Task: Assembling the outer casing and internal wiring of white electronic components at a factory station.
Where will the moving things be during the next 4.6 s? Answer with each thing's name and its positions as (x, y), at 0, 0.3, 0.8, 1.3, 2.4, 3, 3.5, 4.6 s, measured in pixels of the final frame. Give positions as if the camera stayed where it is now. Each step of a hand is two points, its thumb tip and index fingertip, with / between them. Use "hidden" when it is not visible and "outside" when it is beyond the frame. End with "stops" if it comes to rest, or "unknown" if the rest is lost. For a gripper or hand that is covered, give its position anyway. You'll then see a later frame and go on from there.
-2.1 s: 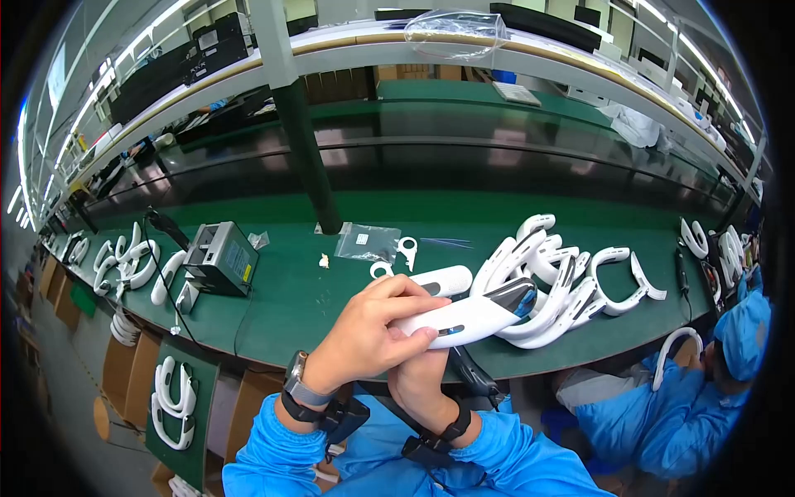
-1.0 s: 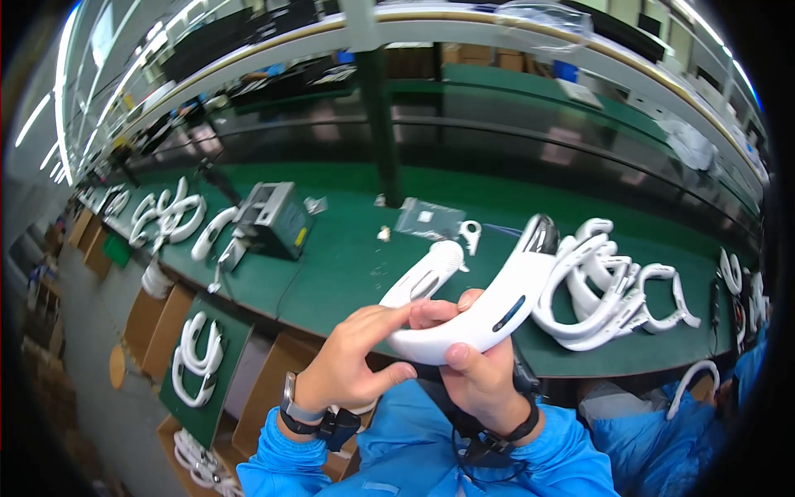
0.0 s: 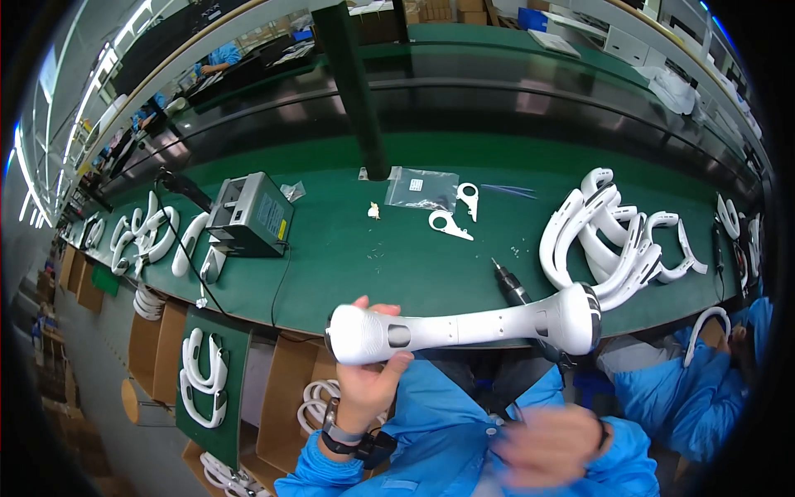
white U-shaped neck fan: (462, 328) (472, 327) (464, 322) (493, 322) (498, 290) (503, 295) (514, 273) (494, 289)
black electric screwdriver: (524, 303) (524, 303) (537, 312) (614, 302) (569, 235) (568, 242) (572, 240) (604, 254)
left hand: (415, 354)/(365, 299) (426, 366)/(388, 309) (418, 323)/(396, 272) (490, 271)/(492, 237) (394, 269)/(390, 262) (371, 273)/(364, 269) (531, 297)/(530, 291) (527, 308)/(538, 280)
right hand: (517, 464)/(502, 458) (596, 353)/(587, 357) (557, 361)/(575, 343) (594, 349)/(651, 314) (526, 248)/(550, 203) (523, 252)/(543, 205) (527, 244)/(545, 207) (639, 267)/(586, 245)

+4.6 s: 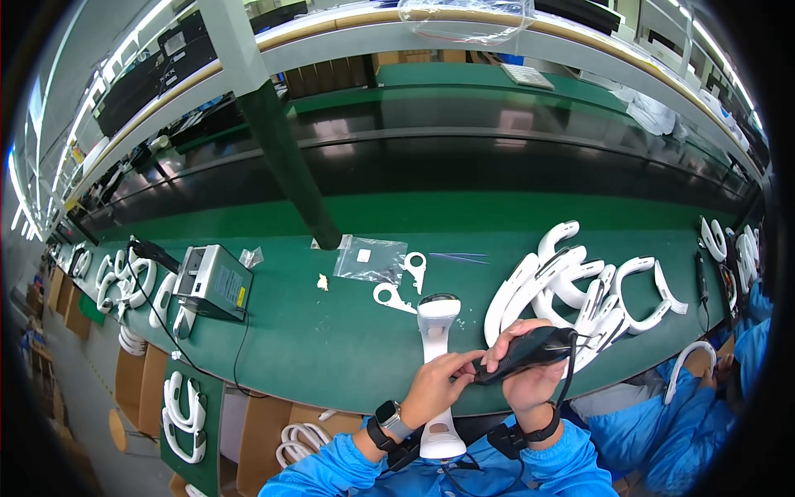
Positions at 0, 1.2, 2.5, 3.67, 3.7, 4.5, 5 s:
black electric screwdriver: (527, 352) (501, 333) (469, 329) (506, 435) (508, 434) (568, 363) (562, 362)
left hand: (471, 377)/(481, 351) (446, 426)/(457, 402) (444, 426)/(459, 403) (331, 343)/(324, 339) (332, 342)/(325, 339) (484, 382)/(486, 371) (483, 380)/(491, 367)
right hand: (571, 359)/(517, 332) (545, 338)/(476, 313) (498, 344)/(440, 319) (454, 445)/(466, 410) (455, 445)/(467, 409) (624, 377)/(568, 330) (605, 370)/(553, 339)

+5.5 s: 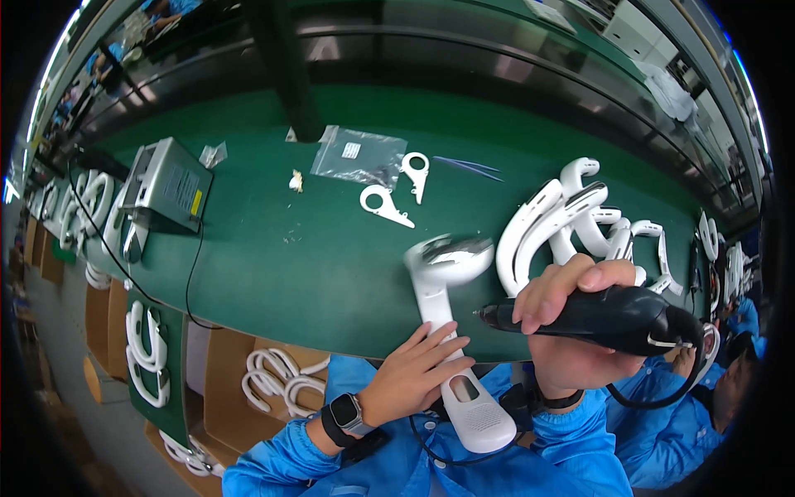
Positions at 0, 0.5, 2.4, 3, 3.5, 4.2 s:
white U-shaped neck fan: (445, 333) (442, 314) (239, 415) (278, 368) hidden hidden
black electric screwdriver: (594, 318) (535, 286) (535, 252) (519, 275) (500, 299) (489, 280)
left hand: (443, 378)/(469, 358) (435, 386)/(459, 365) (288, 443)/(278, 435) (298, 376)/(293, 375) (312, 367)/(308, 368) (281, 346)/(289, 346)
right hand: (652, 358)/(588, 276) (571, 311)/(494, 239) (559, 289)/(556, 261) (509, 317)/(528, 287) (481, 348)/(529, 309) (478, 311)/(510, 290)

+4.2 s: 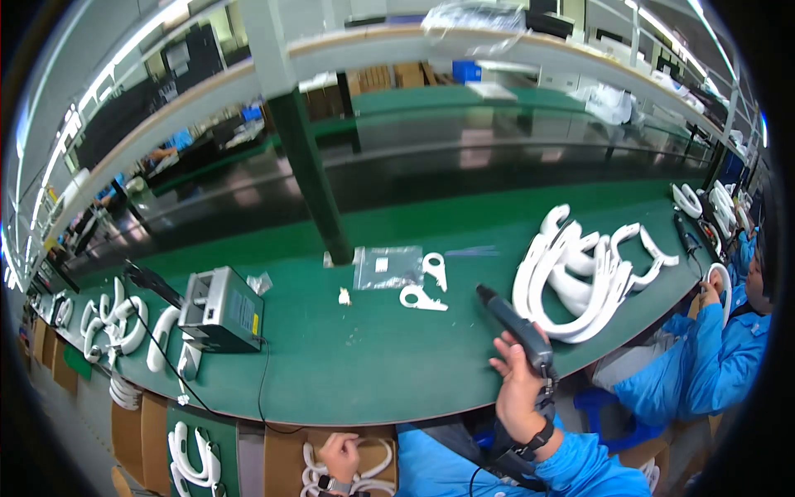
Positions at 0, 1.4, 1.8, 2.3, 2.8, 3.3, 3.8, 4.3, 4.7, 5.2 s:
white U-shaped neck fan: hidden (436, 289) (420, 312) (442, 371) (516, 323) (542, 347) (536, 344) (533, 338) (522, 334) (504, 334)
black electric screwdriver: (515, 328) (547, 370) stops
left hand: (348, 441)/(356, 439) (447, 341)/(436, 310) (421, 357)/(422, 323) (401, 367)/(421, 332) (508, 405)/(481, 344) (509, 404)/(508, 357) (500, 403)/(499, 351) (495, 390)/(499, 339) (486, 387)/(490, 338) (474, 386)/(470, 341)
right hand: (515, 346)/(534, 324) (530, 337)/(521, 330) (520, 344)/(505, 331) (498, 399)/(503, 349) (493, 361)/(488, 330) (531, 378)/(516, 332) (518, 375)/(509, 330) (513, 367)/(506, 326) (499, 362)/(494, 324) (482, 363)/(480, 326)

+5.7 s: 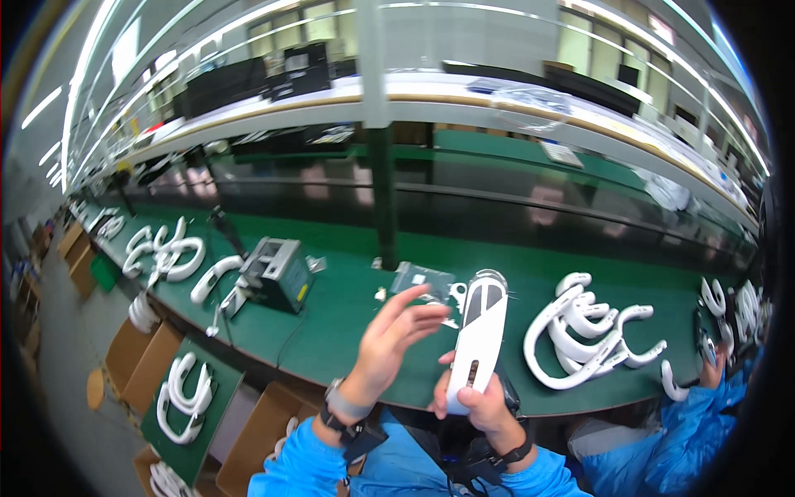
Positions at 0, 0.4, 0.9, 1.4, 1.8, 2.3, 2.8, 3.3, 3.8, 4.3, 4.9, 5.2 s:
white U-shaped neck fan: (477, 345) (442, 368) (448, 405) (452, 397) (446, 373) (440, 375) (469, 360) (459, 381) (455, 383) (460, 382) stops
black electric screwdriver: (507, 390) (507, 390) (507, 390) (507, 390) (507, 390) (499, 374) (554, 339) (557, 331) (520, 327) (486, 315) (473, 311) (479, 304)
left hand: (414, 322)/(429, 293) (424, 308)/(436, 294) (387, 391)/(387, 360) (367, 462)/(370, 435) (434, 432)/(416, 411) (435, 450)/(416, 396) (467, 428)/(466, 400) (449, 431)/(454, 407) (450, 430)/(452, 408) (448, 422)/(461, 406) (450, 420)/(464, 403) (437, 414)/(456, 397)
right hand: (458, 394)/(441, 362) (430, 426)/(440, 399) (439, 412)/(439, 397) (524, 428)/(526, 411) (492, 434)/(479, 443) (529, 445)/(538, 433) (586, 358)/(594, 338) (535, 371)/(544, 339) (526, 355)/(482, 333) (512, 351)/(460, 335) (494, 351)/(465, 338) (524, 352)/(471, 331)

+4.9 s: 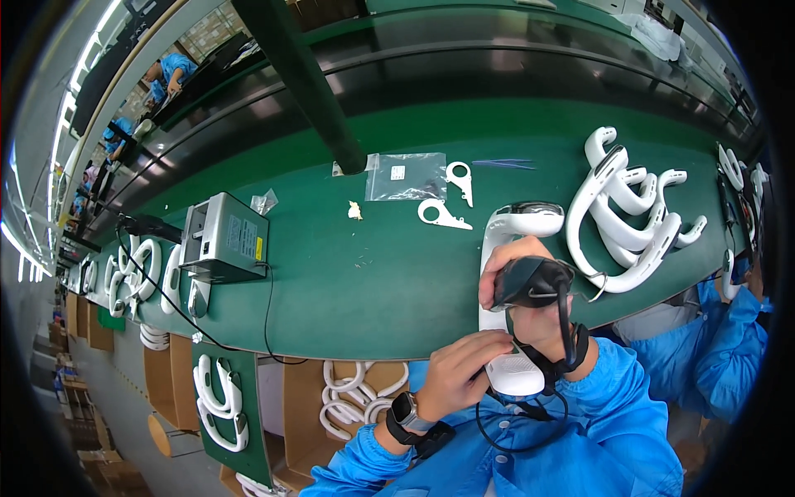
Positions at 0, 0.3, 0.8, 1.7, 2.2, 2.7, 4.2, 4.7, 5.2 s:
white U-shaped neck fan: (493, 311) (494, 305) (490, 304) (485, 289) (514, 312) (516, 309) (483, 289) stops
black electric screwdriver: (532, 283) (557, 287) (595, 276) (742, 256) (647, 267) (616, 273) (721, 288) (724, 299) (705, 296)
left hand: (493, 364)/(507, 343) (476, 362)/(496, 340) (473, 304)/(474, 295) (487, 366)/(511, 351) (521, 377)/(519, 352) (530, 373)/(530, 352) (520, 341)/(528, 323) (434, 296)/(431, 292) (410, 298)/(407, 298)
right hand: (554, 302)/(494, 267) (609, 308)/(503, 256) (561, 278)/(539, 248) (717, 302)/(648, 255) (633, 303)/(570, 264) (574, 305)/(559, 272) (710, 307)/(669, 261) (737, 314)/(720, 275) (691, 333)/(677, 319)

